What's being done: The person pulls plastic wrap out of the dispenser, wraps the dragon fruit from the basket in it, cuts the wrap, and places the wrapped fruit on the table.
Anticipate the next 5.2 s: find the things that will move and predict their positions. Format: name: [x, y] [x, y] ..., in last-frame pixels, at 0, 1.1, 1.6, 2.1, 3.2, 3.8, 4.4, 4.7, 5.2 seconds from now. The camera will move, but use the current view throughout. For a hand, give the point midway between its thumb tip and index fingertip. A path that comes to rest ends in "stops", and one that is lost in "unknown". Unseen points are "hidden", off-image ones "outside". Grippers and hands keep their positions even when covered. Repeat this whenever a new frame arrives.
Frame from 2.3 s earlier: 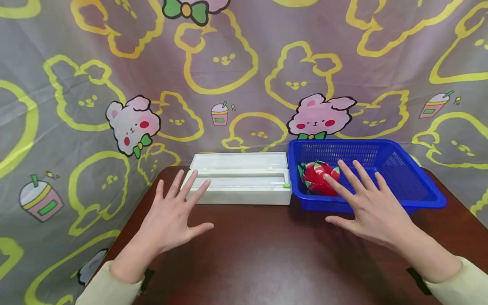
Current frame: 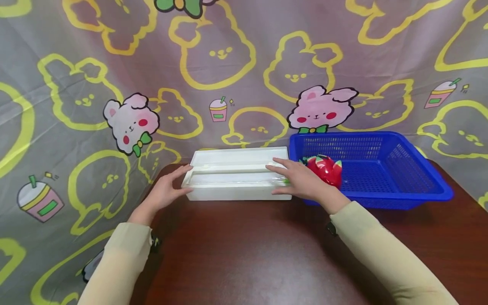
clear plastic wrap: [235, 180] [235, 180] [235, 179] [234, 175] [233, 171] [233, 167] [233, 163] [232, 161] [231, 156]
left hand: [191, 179] [194, 183] [194, 181] [193, 176] [186, 165] [181, 160] [176, 152] [173, 147] [168, 138]
right hand: [269, 181] [271, 182] [270, 178] [270, 173] [270, 159] [270, 152] [271, 143] [271, 139] [273, 130]

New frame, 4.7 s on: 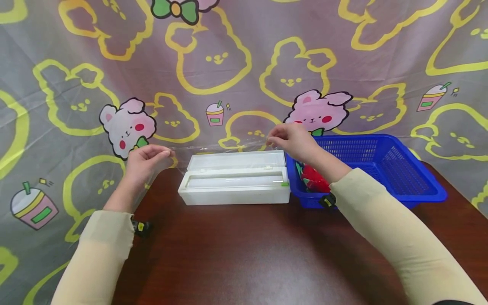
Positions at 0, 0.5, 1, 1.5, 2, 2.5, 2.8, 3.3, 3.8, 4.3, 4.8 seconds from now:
clear plastic wrap: [229, 164] [228, 159] [227, 155] [225, 151] [224, 146] [223, 142] [221, 139] [219, 135] [217, 135] [215, 150] [217, 175]
left hand: [170, 151] [165, 142] [160, 134] [154, 127] [147, 119] [140, 109] [136, 103] [129, 94] [123, 97] [120, 132] [134, 178]
right hand: [267, 142] [269, 134] [270, 125] [270, 119] [270, 109] [271, 99] [271, 93] [272, 83] [272, 83] [275, 114] [276, 161]

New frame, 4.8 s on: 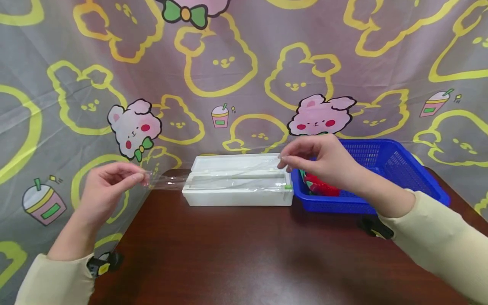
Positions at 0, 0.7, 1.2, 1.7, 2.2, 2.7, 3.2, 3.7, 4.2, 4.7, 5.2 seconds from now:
clear plastic wrap: [225, 175] [230, 210] [231, 225] [232, 239] [232, 247] [233, 250] [233, 252] stops
left hand: [143, 176] [151, 228] [158, 253] [165, 281] [172, 293] [174, 300] outside outside outside outside outside
right hand: [282, 162] [283, 219] [283, 247] [284, 279] [286, 300] outside outside outside stops

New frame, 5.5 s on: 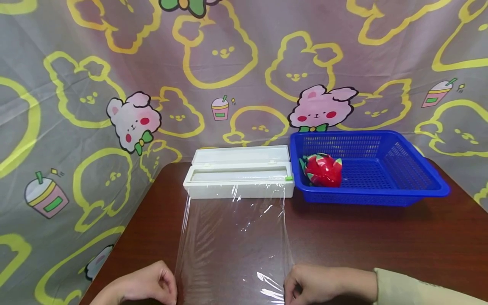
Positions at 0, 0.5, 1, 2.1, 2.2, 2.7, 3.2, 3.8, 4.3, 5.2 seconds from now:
left hand: [172, 304] [171, 303] [184, 278] [188, 283] stops
right hand: outside outside outside [291, 292] [292, 284] [300, 242] [307, 221] [318, 179] [318, 160] [314, 162]

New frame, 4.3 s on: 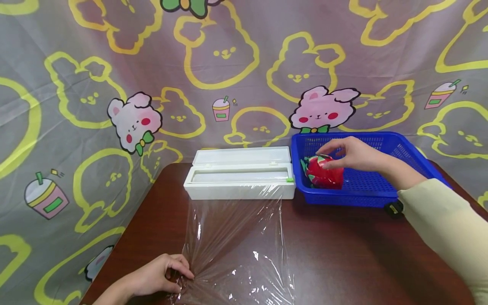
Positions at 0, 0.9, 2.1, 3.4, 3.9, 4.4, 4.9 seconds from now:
right hand: [320, 161] [316, 163] [321, 170] [328, 162] [332, 165] [334, 163] [336, 167]

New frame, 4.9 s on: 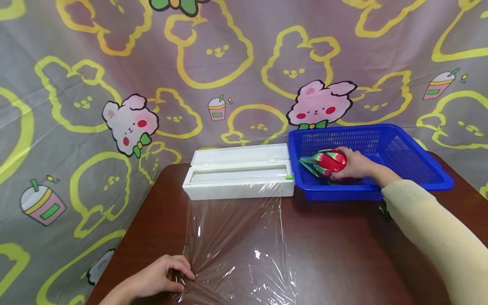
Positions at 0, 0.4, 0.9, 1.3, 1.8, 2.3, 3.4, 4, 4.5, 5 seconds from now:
red dragon fruit: [329, 164] [330, 161] [339, 147] [338, 140] [320, 151] [292, 177] [242, 241] [236, 253] stops
right hand: [335, 163] [337, 162] [344, 147] [344, 141] [327, 150] [298, 178] [248, 241] [242, 253] [238, 256] [239, 257]

